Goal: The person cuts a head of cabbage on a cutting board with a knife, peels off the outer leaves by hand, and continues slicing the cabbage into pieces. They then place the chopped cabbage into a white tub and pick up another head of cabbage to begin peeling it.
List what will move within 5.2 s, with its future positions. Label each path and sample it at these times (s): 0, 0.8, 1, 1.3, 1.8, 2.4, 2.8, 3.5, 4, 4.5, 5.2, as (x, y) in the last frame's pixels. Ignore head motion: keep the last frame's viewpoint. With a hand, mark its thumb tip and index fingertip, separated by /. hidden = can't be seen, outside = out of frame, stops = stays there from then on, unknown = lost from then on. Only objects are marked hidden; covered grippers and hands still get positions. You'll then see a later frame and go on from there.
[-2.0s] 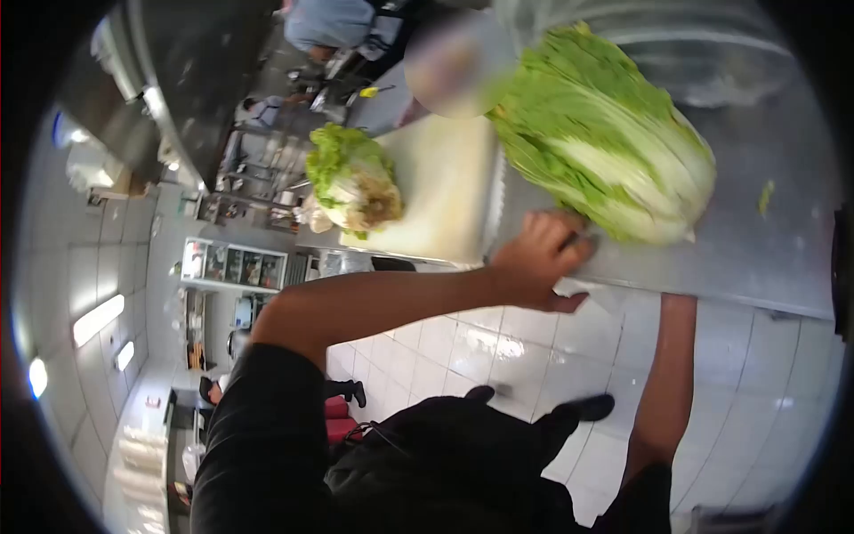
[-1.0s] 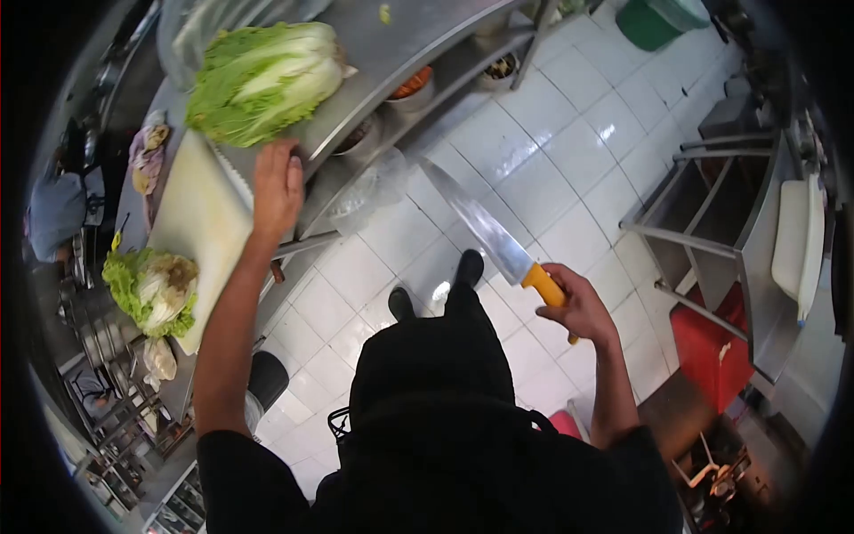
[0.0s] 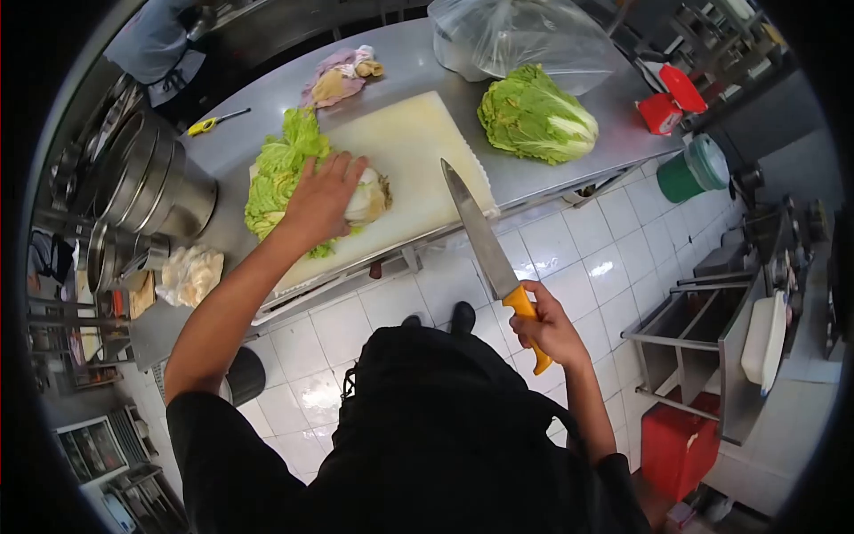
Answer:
orange-handled chef's knife: (494, 263) (483, 224) (491, 224) (494, 218) (459, 224) (441, 219) (428, 209) (411, 182) (396, 189) (423, 183) (534, 188)
pale green napa cabbage head: (312, 187) (317, 216) (320, 217) (313, 209) (317, 206) (321, 206) (320, 206) (318, 204) (316, 203) (318, 199) (317, 209)
brownish cabbage stem end: hidden hidden hidden hidden hidden hidden hidden hidden (420, 167) (420, 167) (400, 154)
left hand: (343, 229)/(363, 161) (383, 224)/(384, 180) (383, 236)/(386, 192) (368, 214)/(368, 176) (397, 228)/(369, 152) (353, 229)/(332, 162) (348, 223)/(330, 161) (342, 210)/(329, 160) (336, 193)/(326, 161) (354, 227)/(331, 161) (433, 176)/(437, 135)
right hand: (515, 322)/(513, 294) (509, 263)/(507, 243) (512, 258)/(510, 243) (513, 252)/(514, 239) (487, 256)/(494, 239) (454, 248)/(469, 238) (436, 235)/(453, 226) (407, 201)/(424, 189) (396, 212)/(404, 191) (422, 201)/(435, 188) (539, 218)/(542, 218)

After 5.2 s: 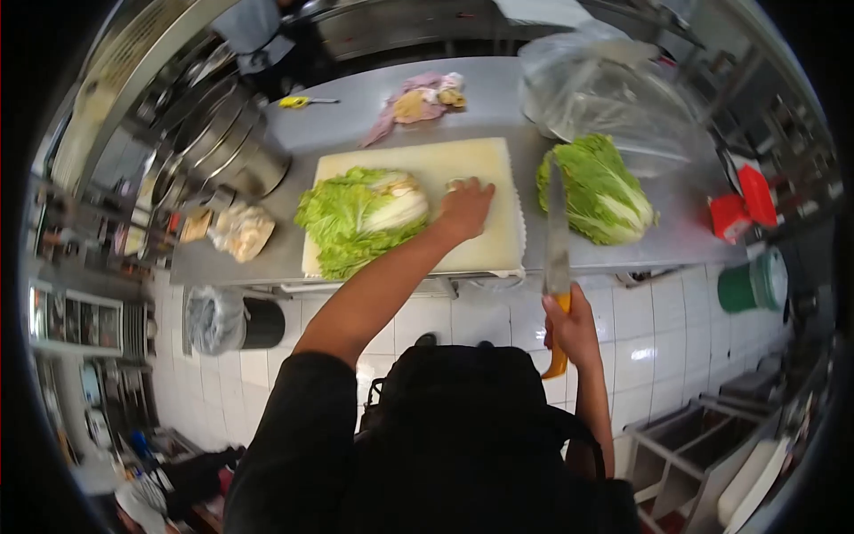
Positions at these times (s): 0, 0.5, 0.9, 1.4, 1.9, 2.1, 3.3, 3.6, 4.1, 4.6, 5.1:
orange-handled chef's knife: (558, 264) (506, 215) (491, 205) stops
pale green napa cabbage head: (362, 218) (362, 218) (362, 218) (362, 218) (361, 208) (361, 206) (364, 231) (364, 233) (366, 201) (370, 194) (370, 194)
brownish cabbage stem end: (459, 188) (474, 180) (251, 298) hidden hidden hidden hidden hidden hidden hidden hidden
single wilted cabbage leaf: hidden hidden hidden (407, 244) (418, 236) (411, 244) (489, 116) (489, 116) (467, 106) (478, 77) (107, 287)
left hand: (472, 222)/(487, 184) (456, 206)/(456, 182) (201, 322)/(200, 301) (189, 275)/(170, 262) (398, 232)/(397, 188) (392, 233)/(393, 176) (397, 245)/(404, 213) (392, 259)/(407, 232) (397, 248)/(406, 212) (271, 325)/(257, 312) (258, 353)/(250, 338)
right hand: (546, 297)/(551, 297) (505, 262)/(512, 239) (492, 244)/(498, 223) (444, 260)/(460, 249) (419, 239)/(427, 233) (424, 245)/(434, 235) (399, 195)/(410, 184) (396, 203)/(410, 189) (475, 127)/(490, 112) (480, 94)/(485, 85) (141, 307)/(142, 294)

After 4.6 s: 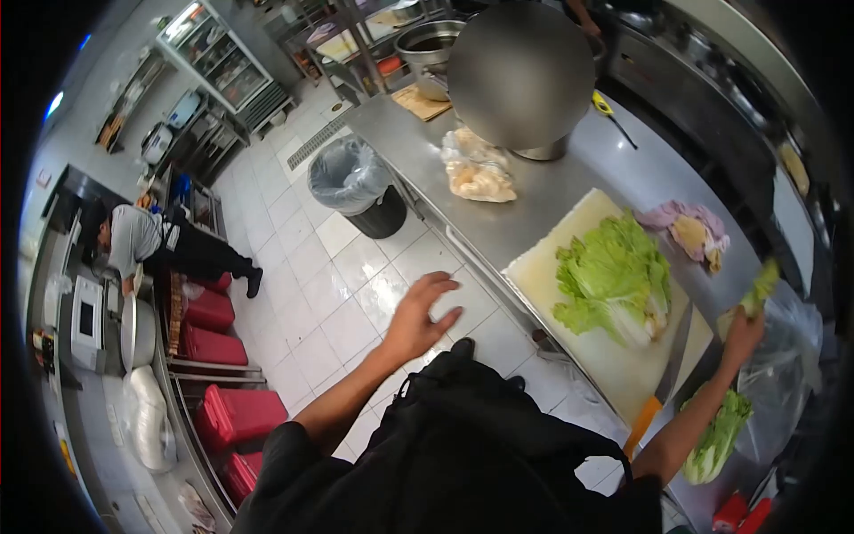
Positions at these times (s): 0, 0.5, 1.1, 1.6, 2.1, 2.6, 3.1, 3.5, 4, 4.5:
single wilted cabbage leaf: (754, 296) (302, 89) hidden hidden hidden hidden hidden hidden hidden hidden
bunch of outer cabbage leaves: hidden hidden hidden hidden hidden (623, 328) (605, 319) (621, 338) (682, 395) (673, 409)
left hand: (461, 313)/(459, 288) (406, 302)/(408, 278) (461, 345)/(481, 323) (578, 340)/(563, 312) (591, 369)/(582, 366) (620, 291)/(619, 270) (582, 290)/(580, 290) (623, 333)/(619, 331) (636, 372)/(640, 362) (630, 369)/(658, 345)
right hand: (743, 307)/(749, 301) (318, 138)/(330, 126) (598, 329)/(622, 313) (614, 340)/(640, 323) (653, 357)/(665, 346) (659, 362)/(670, 351) (656, 360)/(671, 346) (617, 359)/(650, 337) (670, 373)/(670, 364) (675, 395)/(679, 385)

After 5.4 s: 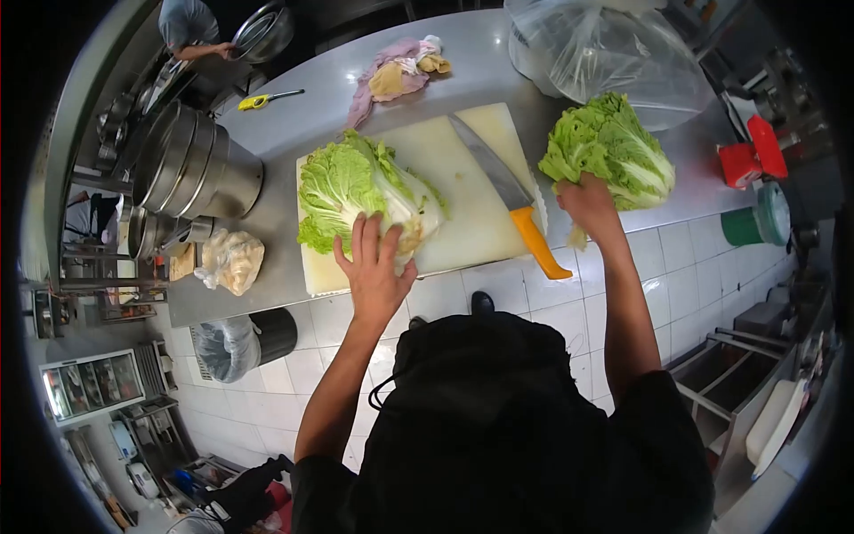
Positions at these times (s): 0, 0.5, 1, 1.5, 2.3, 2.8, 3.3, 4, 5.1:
pale green napa cabbage head: (368, 200) (346, 203) (312, 203) (331, 197) (302, 233) (302, 227) (296, 220) (302, 233) (342, 192)
bunch of outer cabbage leaves: (574, 163) (441, 211) (359, 224) (386, 290) (388, 234) (377, 221) (359, 247) (433, 209) (428, 164)
left hand: (408, 261)/(398, 226) (355, 296)/(352, 264) (333, 304)/(317, 282) (357, 241)/(298, 221) (322, 269)/(294, 250) (323, 256)/(293, 241) (304, 262)/(294, 248) (317, 252)/(271, 262) (348, 211)/(330, 198)
right hand: (563, 184)/(563, 185) (400, 236)/(412, 222) (341, 280)/(341, 265) (376, 329)/(370, 306) (347, 274)/(348, 251) (338, 278)/(345, 243) (337, 299)/(337, 281) (410, 238)/(408, 231) (401, 196)/(407, 187)

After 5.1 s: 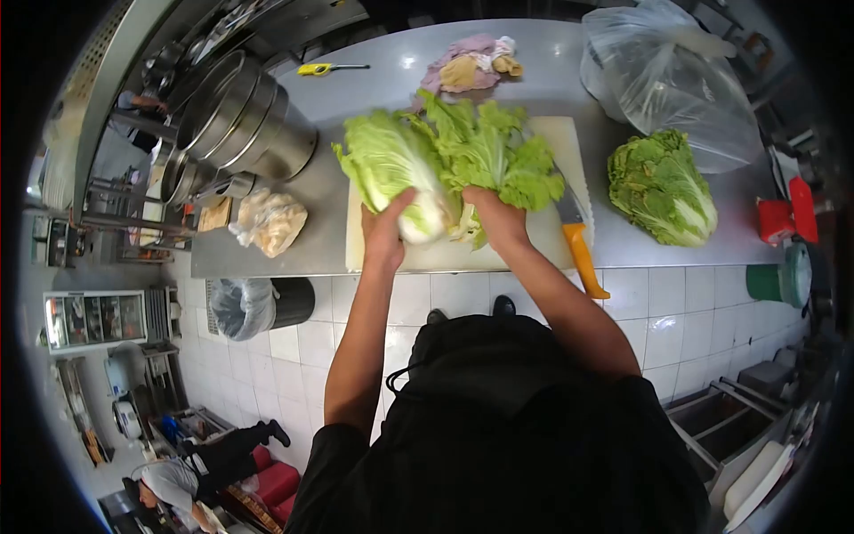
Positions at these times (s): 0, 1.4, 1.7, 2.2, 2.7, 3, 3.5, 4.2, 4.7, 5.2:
pale green napa cabbage head: (398, 174) (397, 186) (382, 183) (368, 164) (340, 151) (345, 84) (359, 98) (340, 95) stops
bunch of outer cabbage leaves: (496, 163) (482, 182) (513, 180) (549, 190) (560, 201) (541, 197) (502, 197) (378, 227) (430, 241) (452, 212)
left hand: (409, 194)/(390, 178) (373, 208)/(402, 189) (362, 201)/(389, 179) (353, 183)/(365, 173) (314, 165)/(324, 160) (323, 87)/(319, 76) (348, 103)/(337, 85) (381, 258)/(391, 232) (430, 245)/(442, 231) (436, 231)/(449, 216)
right hand: (466, 189)/(471, 181) (455, 204)/(441, 199) (477, 207)/(474, 202) (523, 216)/(517, 212) (543, 233)/(538, 233) (515, 237)/(511, 235) (463, 231)/(476, 217) (350, 293)/(371, 261) (434, 215)/(458, 214) (482, 176)/(485, 190)

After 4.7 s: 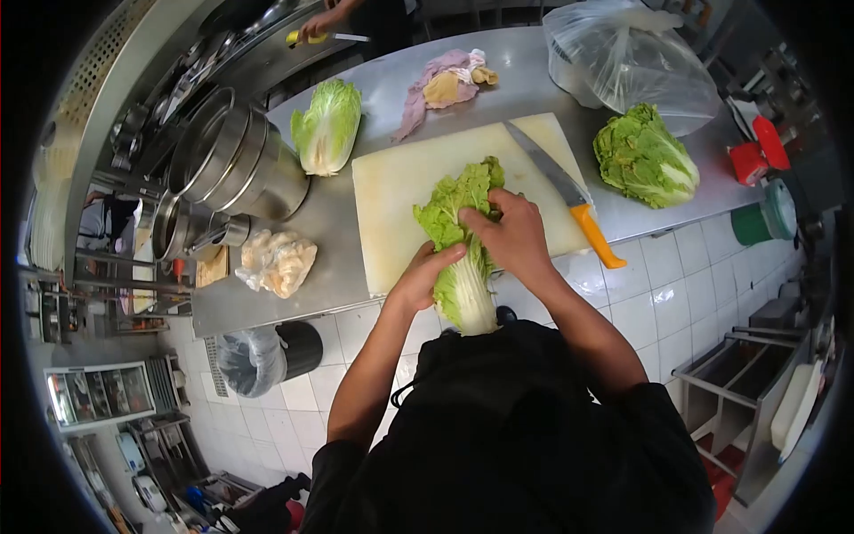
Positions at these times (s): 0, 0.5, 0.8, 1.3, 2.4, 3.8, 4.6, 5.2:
orange-handled chef's knife: (571, 191) (571, 191) (571, 191) (570, 195) (566, 220) (520, 216) (619, 243) (573, 230)
bunch of outer cabbage leaves: (460, 243) (472, 214) (449, 214) (460, 209) (459, 210) (452, 211) (442, 216) (442, 216)
green leaf-tip trimmings: hidden hidden hidden hidden hidden (502, 177) (518, 173) (393, 287)
left hand: (460, 246)/(464, 234) (462, 234)/(466, 220) (436, 217)/(410, 190) (446, 262)/(429, 186) (466, 188)/(450, 169) (459, 193)/(452, 187) (549, 176)/(525, 161) (392, 296)/(391, 307)
right hand: (466, 214)/(484, 211) (496, 173)/(498, 188) (551, 207)/(561, 187) (577, 233)/(583, 198) (585, 260)/(585, 237) (527, 233)/(531, 224) (618, 278)/(617, 281) (578, 254)/(580, 259)

